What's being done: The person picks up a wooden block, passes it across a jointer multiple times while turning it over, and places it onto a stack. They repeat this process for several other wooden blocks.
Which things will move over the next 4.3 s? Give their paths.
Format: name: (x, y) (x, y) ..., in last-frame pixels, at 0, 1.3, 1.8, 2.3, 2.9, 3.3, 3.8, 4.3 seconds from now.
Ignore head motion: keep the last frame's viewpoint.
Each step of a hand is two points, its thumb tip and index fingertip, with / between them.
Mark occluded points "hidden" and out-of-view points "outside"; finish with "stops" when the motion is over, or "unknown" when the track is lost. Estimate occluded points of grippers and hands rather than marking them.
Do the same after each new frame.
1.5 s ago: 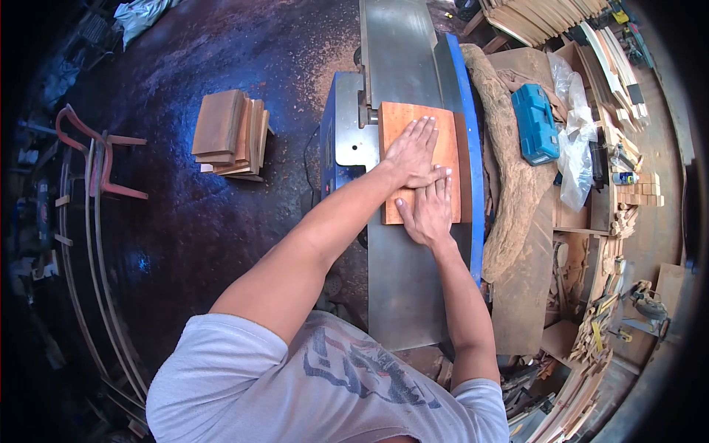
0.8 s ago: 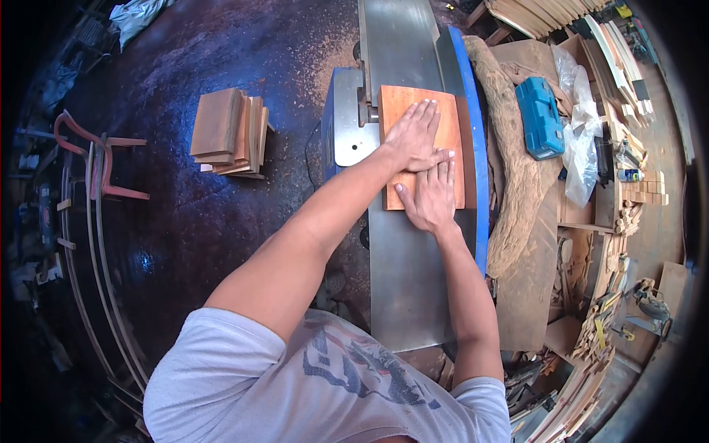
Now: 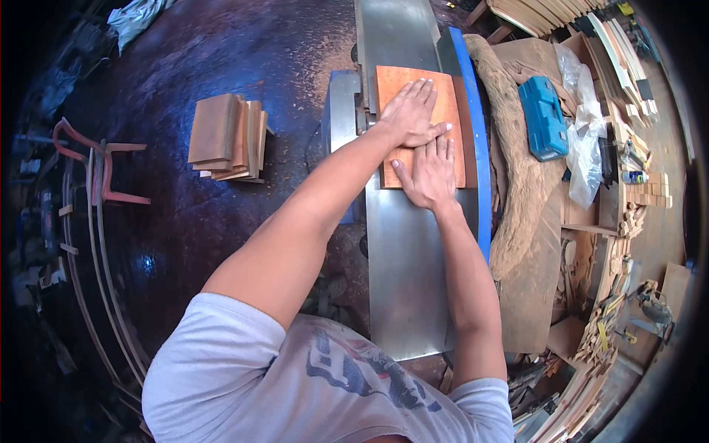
orange-brown wooden block: (420, 126) (414, 78) (407, 49) (329, 19) (278, 210) (452, 315) (467, 257) (468, 171)
left hand: (448, 125)/(432, 87) (439, 71)/(424, 44) (431, 42)/(419, 22) (312, 15)/(308, 32) (256, 220)/(304, 213) (442, 344)/(430, 300) (484, 293)/(453, 259) (483, 194)/(472, 184)
right hand: (396, 163)/(424, 133) (390, 104)/(419, 83) (388, 72)/(413, 51) (288, 26)/(307, 17) (322, 367)/(370, 285) (448, 348)/(482, 325) (468, 296)/(502, 259) (478, 200)/(500, 157)

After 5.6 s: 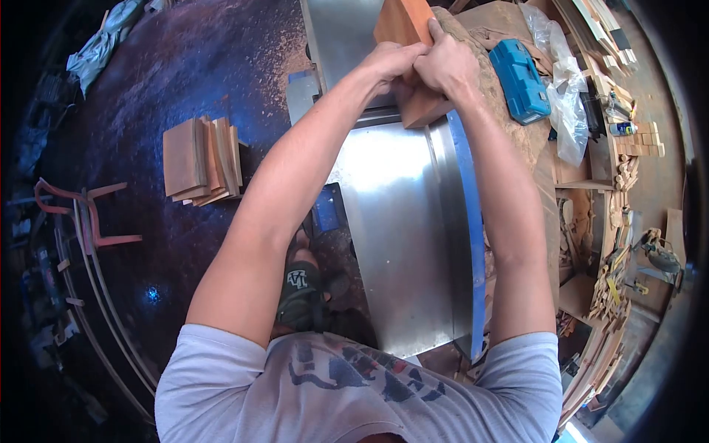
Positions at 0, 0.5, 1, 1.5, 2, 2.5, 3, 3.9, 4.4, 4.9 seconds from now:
orange-brown wooden block: (412, 55) (401, 20) (450, 244) (453, 312) (461, 269) (449, 185) (444, 164) (434, 119) (425, 93) (420, 71)
left hand: (423, 47)/(423, 62) (416, 11)/(411, 24) (389, 292)/(401, 245) (426, 352)/(408, 299) (480, 313)/(445, 261) (478, 223)/(435, 176) (475, 197)/(431, 151) (459, 136)/(432, 108) (453, 102)/(417, 83) (445, 74)/(408, 64)
right hand: (424, 57)/(433, 22) (409, 17)/outside (498, 280)/(477, 240) (460, 340)/(496, 308) (470, 314)/(489, 280) (465, 223)/(480, 175) (462, 200)/(476, 150) (453, 149)/(461, 100) (442, 114)/(450, 69) (432, 88)/(439, 46)

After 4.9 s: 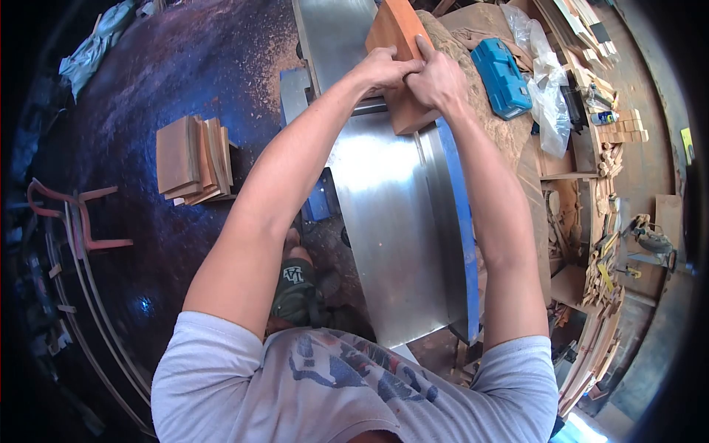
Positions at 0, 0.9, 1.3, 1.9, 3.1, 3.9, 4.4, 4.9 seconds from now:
orange-brown wooden block: (403, 62) (392, 38) (389, 30) (185, 230) (163, 152) hidden hidden hidden
left hand: (426, 63)/(393, 57) (409, 30)/(396, 30) (398, 26)/(384, 22) (177, 275)/(185, 255) (161, 186)/(161, 178) (258, 326)/(258, 315) (298, 334)/(290, 325) (320, 402)/(323, 386)
right hand: (415, 76)/(421, 40) (403, 41)/(405, 10) (396, 29)/(404, 4) (204, 254)/(218, 196) (244, 256)/(255, 236) outside outside outside

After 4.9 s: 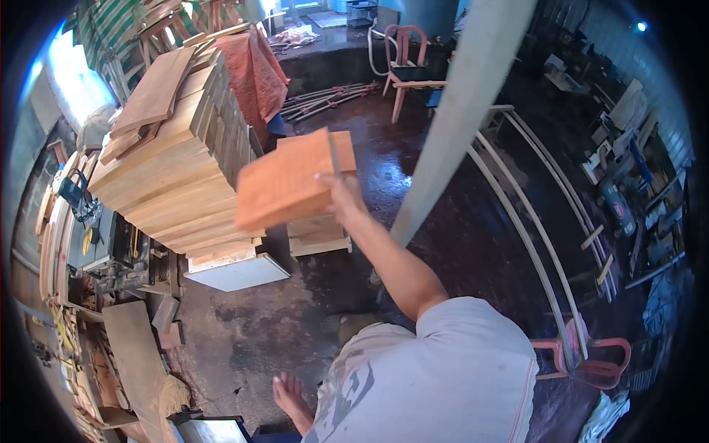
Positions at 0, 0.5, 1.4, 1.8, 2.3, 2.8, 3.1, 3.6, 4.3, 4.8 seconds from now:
reddish-orange wooden block: (288, 179) (260, 419) outside outside outside outside outside outside outside outside
left hand: (273, 380)/(276, 375) outside/(274, 434) outside (238, 442)/outside outside outside outside unknown
right hand: (316, 177)/(323, 177) (294, 399)/(271, 376) outside outside outside outside outside outside outside outside

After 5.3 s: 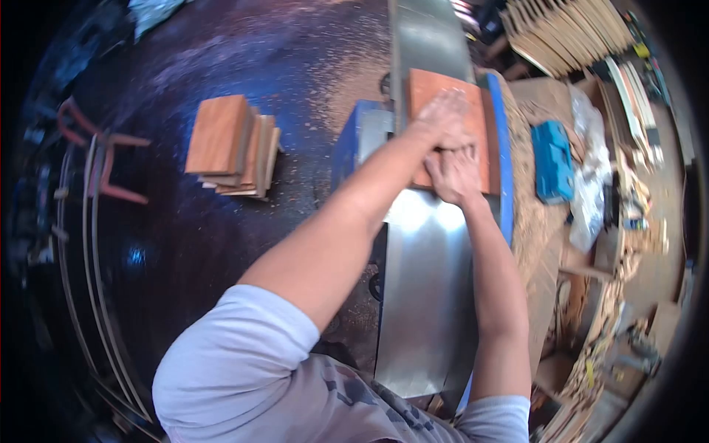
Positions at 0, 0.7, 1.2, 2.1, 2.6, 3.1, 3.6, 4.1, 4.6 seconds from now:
reddish-orange wooden block: (448, 131) (445, 95) (388, 50) (424, 362) (432, 339) (443, 275) (446, 237) (447, 228) (447, 217)
left hand: (473, 137)/(463, 98) (468, 98)/(458, 68) (362, 30)/(347, 49) (411, 356)/(405, 330) (453, 343)/(454, 307) (469, 278)/(470, 232) (472, 243)/(470, 195) (473, 234)/(471, 186) (474, 224)/(469, 176)
right hand: (427, 158)/(445, 140) (425, 115)/(443, 102) (356, 65)/(373, 40) (413, 401)/(422, 388) (409, 363)/(433, 343) (418, 306)/(449, 277) (423, 271)/(451, 241) (424, 261)/(450, 233) (425, 250)/(450, 222)

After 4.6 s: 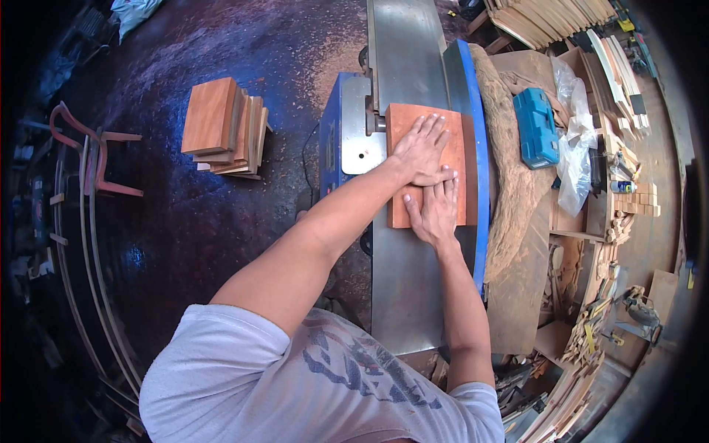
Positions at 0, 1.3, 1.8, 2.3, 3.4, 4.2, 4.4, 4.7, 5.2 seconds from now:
reddish-orange wooden block: (425, 165) (424, 119) (424, 104) (422, 94) (417, 55) (226, 96) (244, 170) (418, 293) (455, 300)
left hand: (451, 170)/(444, 128) (449, 120)/(440, 86) unknown
right hand: (406, 196)/(429, 170) (405, 143)/(426, 122) (403, 125)/(428, 107) (402, 114)/(427, 97) (398, 68)/(420, 53) (362, 260)/(371, 236) (373, 326)/(388, 288) (403, 352)/(446, 319) (450, 313)/(483, 291)

